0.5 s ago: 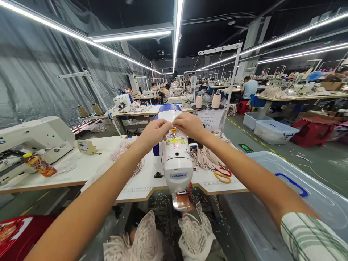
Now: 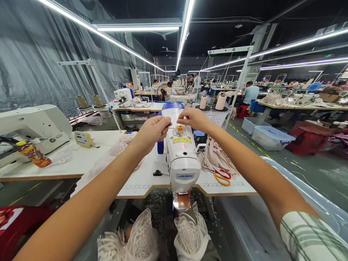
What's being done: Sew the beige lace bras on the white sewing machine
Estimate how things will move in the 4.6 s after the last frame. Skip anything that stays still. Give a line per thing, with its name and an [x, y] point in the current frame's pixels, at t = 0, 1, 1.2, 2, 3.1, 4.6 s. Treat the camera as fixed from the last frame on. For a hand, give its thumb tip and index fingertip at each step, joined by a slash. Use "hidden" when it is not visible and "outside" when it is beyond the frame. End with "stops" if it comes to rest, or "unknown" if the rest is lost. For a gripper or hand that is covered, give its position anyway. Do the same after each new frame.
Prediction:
left hand: [169, 121]/[169, 128] [176, 124]/[172, 127] [177, 123]/[172, 126] [173, 138]/[168, 142] [182, 253]/[180, 237] [181, 238]/[177, 232]
right hand: [179, 123]/[180, 125] [180, 125]/[182, 128] [179, 125]/[182, 128] [177, 128]/[176, 130] [178, 243]/[180, 242] [183, 234]/[181, 242]

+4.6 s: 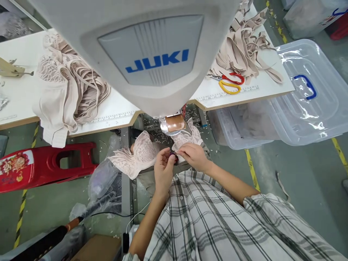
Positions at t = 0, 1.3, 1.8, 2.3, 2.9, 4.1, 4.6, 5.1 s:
thread snips on red ribbon: hidden hidden [208, 160] [196, 155] [183, 158] [185, 156] stops
left hand: [174, 155]/[170, 150] [170, 153]/[170, 137] [182, 160]/[180, 140] [180, 166]/[178, 142] [177, 166]/[174, 143] [172, 157]/[175, 154] stops

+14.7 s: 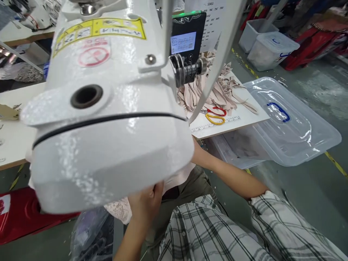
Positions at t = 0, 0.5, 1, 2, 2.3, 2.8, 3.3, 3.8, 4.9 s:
beige lace bra: [178, 177] [179, 177] [182, 175] [190, 195] [189, 200] [188, 203] [184, 180] [208, 215] [191, 203]
left hand: [161, 175]/[161, 165] [160, 175]/[162, 168] [163, 173]/[166, 168] [182, 196]/[182, 192] [174, 196]/[177, 197] [181, 209]/[186, 218] [165, 182]/[165, 181] [201, 191]/[189, 198] [182, 187]/[176, 198]
right hand: [166, 144]/[167, 145] [166, 143]/[167, 144] [169, 142]/[169, 143] [194, 217]/[191, 220] [198, 228]/[195, 234] [198, 166]/[190, 165] unknown

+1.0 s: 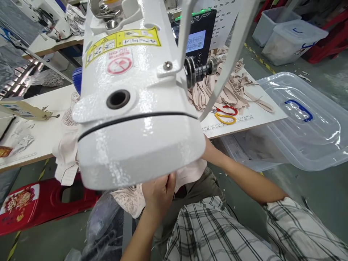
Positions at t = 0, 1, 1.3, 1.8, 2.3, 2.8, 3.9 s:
beige lace bra: [190, 173] [197, 194] [196, 199] [195, 202] [191, 179] [215, 215] [198, 202]
left hand: [171, 171]/[174, 167] [189, 194]/[189, 191] [182, 194]/[185, 195] [189, 206]/[193, 216] [173, 180]/[172, 179] [209, 191]/[197, 198] [190, 185]/[183, 197]
right hand: [177, 141]/[177, 143] [201, 216]/[198, 218] [205, 226]/[203, 232] [205, 167]/[197, 164] unknown

